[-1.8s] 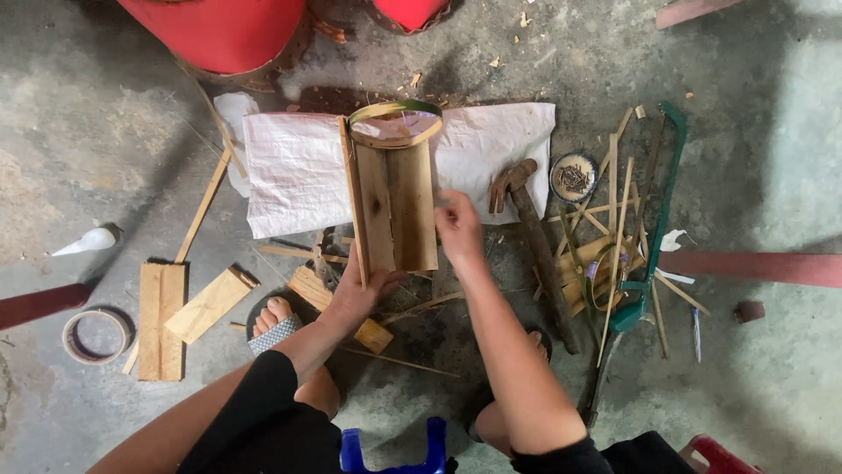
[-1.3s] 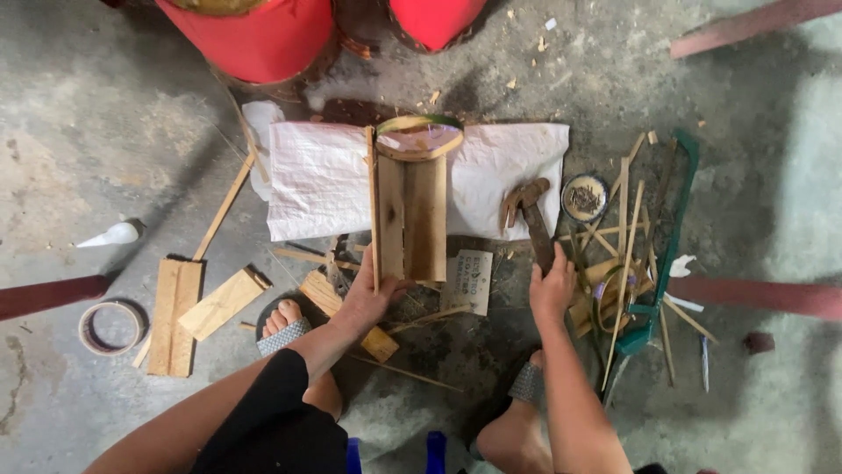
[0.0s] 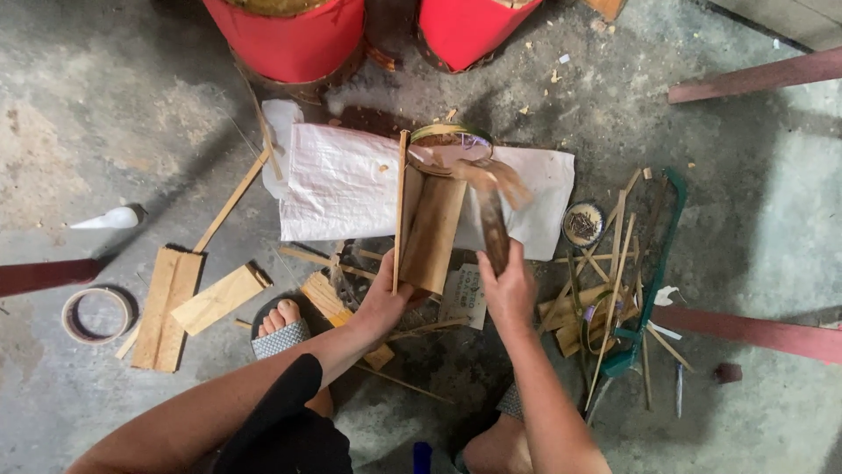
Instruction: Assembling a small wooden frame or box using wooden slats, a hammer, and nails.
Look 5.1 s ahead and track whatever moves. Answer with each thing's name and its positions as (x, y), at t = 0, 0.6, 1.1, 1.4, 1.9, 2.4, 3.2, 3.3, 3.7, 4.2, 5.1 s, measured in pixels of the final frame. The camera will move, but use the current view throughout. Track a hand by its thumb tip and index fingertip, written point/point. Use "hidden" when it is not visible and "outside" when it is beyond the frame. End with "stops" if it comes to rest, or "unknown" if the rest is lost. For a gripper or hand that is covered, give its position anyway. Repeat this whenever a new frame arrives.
claw hammer: (496, 240) (477, 256) (482, 250) (479, 250) (469, 252) (472, 239) (470, 228) (471, 229) (503, 250) (486, 246) (478, 232)
left hand: (411, 287)/(410, 239) (414, 285)/(409, 240) (410, 283)/(408, 235) (410, 274)/(406, 236) (410, 269)/(415, 242) (417, 271)/(417, 242) stops
right hand: (477, 252)/(499, 240) (437, 276)/(452, 271) (451, 268)/(466, 261) (450, 268)/(463, 263) (451, 270)/(467, 265) (457, 248)/(474, 244) (458, 238)/(475, 223) (457, 240)/(476, 224) (489, 257)/(490, 263) (474, 253)/(472, 263) (469, 233)/(465, 246)

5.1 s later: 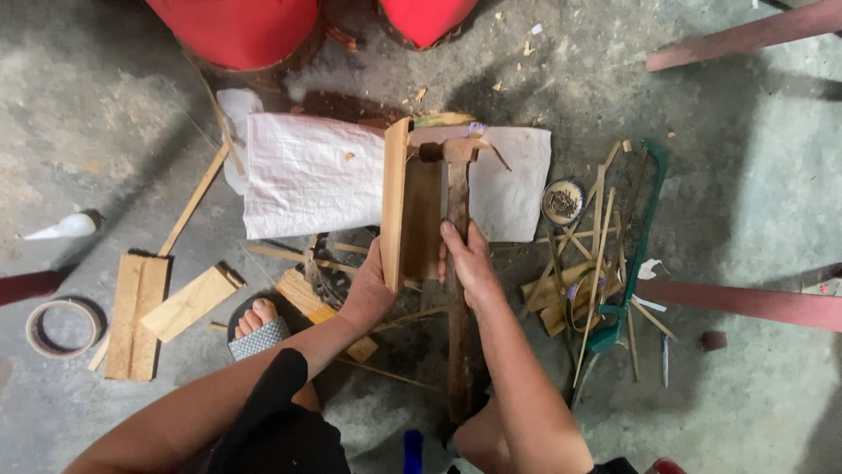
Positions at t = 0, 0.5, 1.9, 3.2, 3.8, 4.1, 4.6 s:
wooden slat assembly with bamboo hoop: (410, 208) (409, 211) (408, 204) (391, 271) (426, 337) (441, 400) (468, 470)
claw hammer: (458, 221) (464, 216) (454, 211) (482, 249) stops
left hand: (396, 270)/(400, 232) (393, 265)/(399, 235) (394, 263)/(400, 229) (350, 331)/(362, 286) outside/(359, 433) outside/(367, 472) outside
right hand: (448, 223)/(446, 236) (451, 227)/(467, 215) (444, 219)/(459, 208) (462, 276)/(499, 199) (543, 303)/(570, 261) (588, 338)/(592, 291) (625, 398)/(637, 353)

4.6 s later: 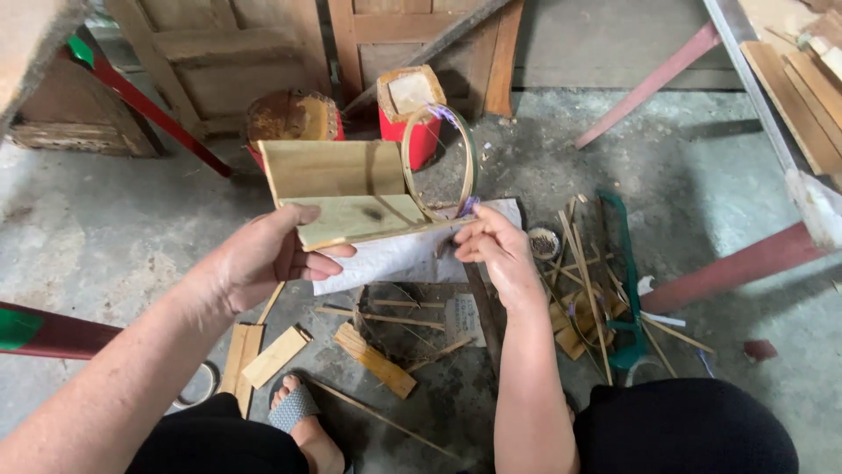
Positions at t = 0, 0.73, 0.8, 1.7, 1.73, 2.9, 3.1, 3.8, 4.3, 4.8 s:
wooden slat assembly with bamboo hoop: (362, 208) (378, 213) (382, 215) (397, 215) (396, 214) (400, 222) (399, 222) (389, 241) (373, 272) (371, 283)
left hand: (314, 211)/(336, 229) (352, 226)/(355, 228) (353, 230)/(353, 234) (354, 266)/(355, 259) (356, 265)/(358, 262) (353, 243)/(358, 243) (352, 244)/(359, 239) (366, 273)/(367, 254) (348, 291)/(331, 261) (338, 294)/(329, 277)
right hand: (480, 238)/(470, 208) (472, 215)/(467, 202) (470, 213)/(466, 201) (480, 212)/(486, 194) (481, 212)/(486, 193) (477, 219)/(480, 203) (473, 220)/(476, 206) (443, 234)/(445, 215) (414, 263)/(416, 252) (407, 276)/(410, 270)

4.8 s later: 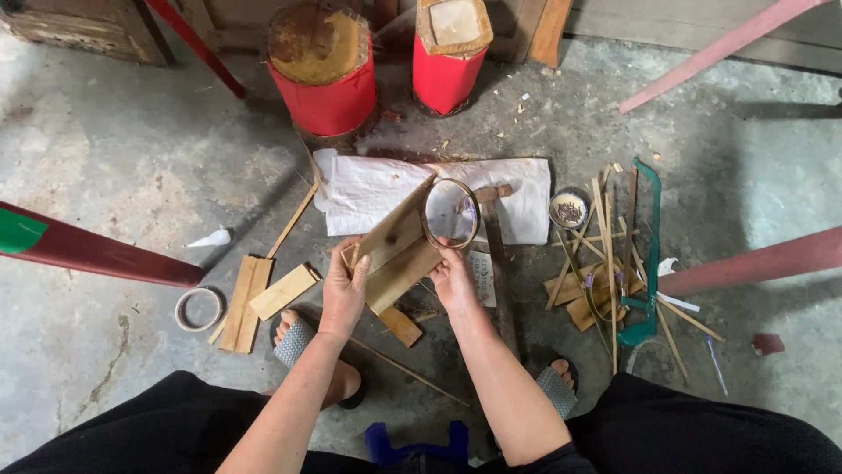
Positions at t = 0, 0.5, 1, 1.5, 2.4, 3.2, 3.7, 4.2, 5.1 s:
wooden slat assembly with bamboo hoop: (399, 246) (380, 250) (367, 195) (368, 192) (374, 194) (374, 194) (374, 194) (374, 194) (368, 199)
wide wooden plank with dark streak: (243, 304) (243, 304) (243, 304) (243, 304) (243, 304) (242, 273) (266, 202) (415, 233) (441, 238)
left hand: (367, 258)/(358, 238) (337, 262)/(340, 254) (332, 219)/(332, 216) (351, 221)/(352, 225) (280, 256)/(279, 255) (243, 296)/(234, 296) (264, 219)/(274, 215) (401, 240)/(408, 236) (360, 233)/(353, 247)
right hand: (438, 244)/(442, 236) (432, 248)/(437, 242) (441, 263)/(445, 256) (433, 261)/(434, 255) (416, 269)/(417, 260) (391, 307)/(389, 298) (377, 272)/(374, 265) (430, 259)/(429, 249) (449, 253)/(452, 249)

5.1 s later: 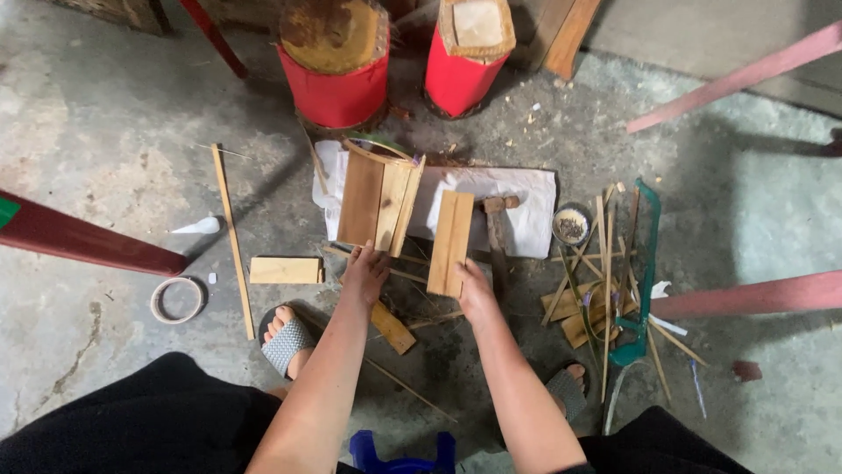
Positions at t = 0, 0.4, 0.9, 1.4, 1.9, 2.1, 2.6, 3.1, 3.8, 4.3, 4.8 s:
wooden slat assembly with bamboo hoop: (380, 201) (377, 193) (377, 193) (377, 193) (377, 193) (369, 190) (373, 195) (388, 184) (400, 203) stops
wide wooden plank with dark streak: (450, 244) (466, 223) (472, 239) (436, 239) (474, 217) (473, 235) (444, 248) (443, 263) stops
left hand: (370, 236)/(357, 246) (387, 250)/(377, 254) (457, 263)/(491, 229) (423, 233)/(420, 227) (318, 210)/(287, 220) (345, 220)/(322, 230) (350, 233)/(345, 231) (369, 231)/(369, 212) (380, 248)/(373, 215) (388, 254)/(381, 214) (391, 254)/(373, 212)
right hand: (457, 260)/(459, 255) (473, 241)/(452, 238) (498, 243)/(485, 233) (435, 279)/(469, 216) (463, 252)/(480, 226) (468, 249)/(468, 234) (423, 274)/(456, 245) (438, 189)/(446, 172) (431, 183)/(439, 183) (433, 190)/(444, 171) (453, 172)/(447, 170)

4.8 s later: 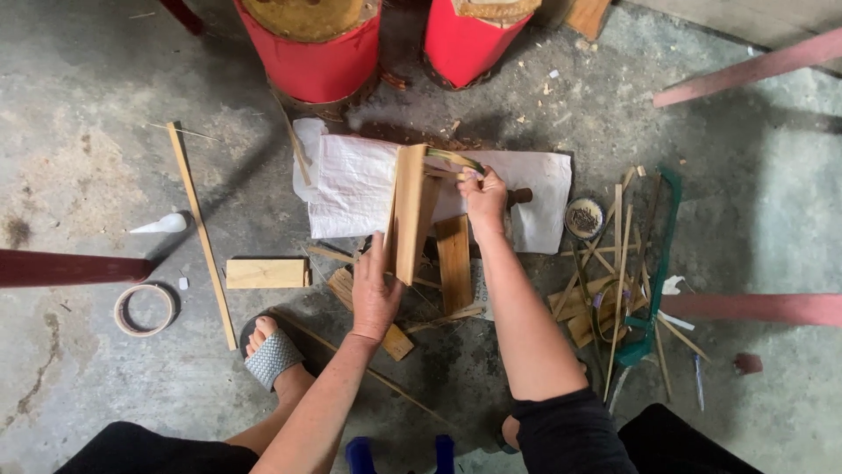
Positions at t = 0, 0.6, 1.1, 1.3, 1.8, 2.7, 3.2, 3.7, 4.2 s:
wooden slat assembly with bamboo hoop: (413, 213) (425, 228) (420, 234) (423, 232) (438, 231) (445, 230) (451, 228) (450, 232) (439, 232)
wide wooden plank with dark streak: (454, 266) (454, 266) (454, 266) (454, 266) (454, 266) (472, 250) (455, 235) (453, 236) (440, 241)
left hand: (399, 276)/(378, 234) (420, 300)/(400, 234) (422, 278)/(385, 228) (423, 213)/(383, 176) (437, 170)/(427, 168) (436, 173)/(419, 183) (432, 172)/(415, 185) (426, 173)/(406, 190) (411, 175)/(393, 192)
right hand: (470, 172)/(463, 169) (467, 185)/(458, 176) (464, 189)/(455, 176) (464, 190)/(454, 176) (466, 188)/(463, 174) (464, 269)/(465, 279) (462, 245)/(462, 236) (463, 245)/(462, 236) (448, 251)/(448, 246)

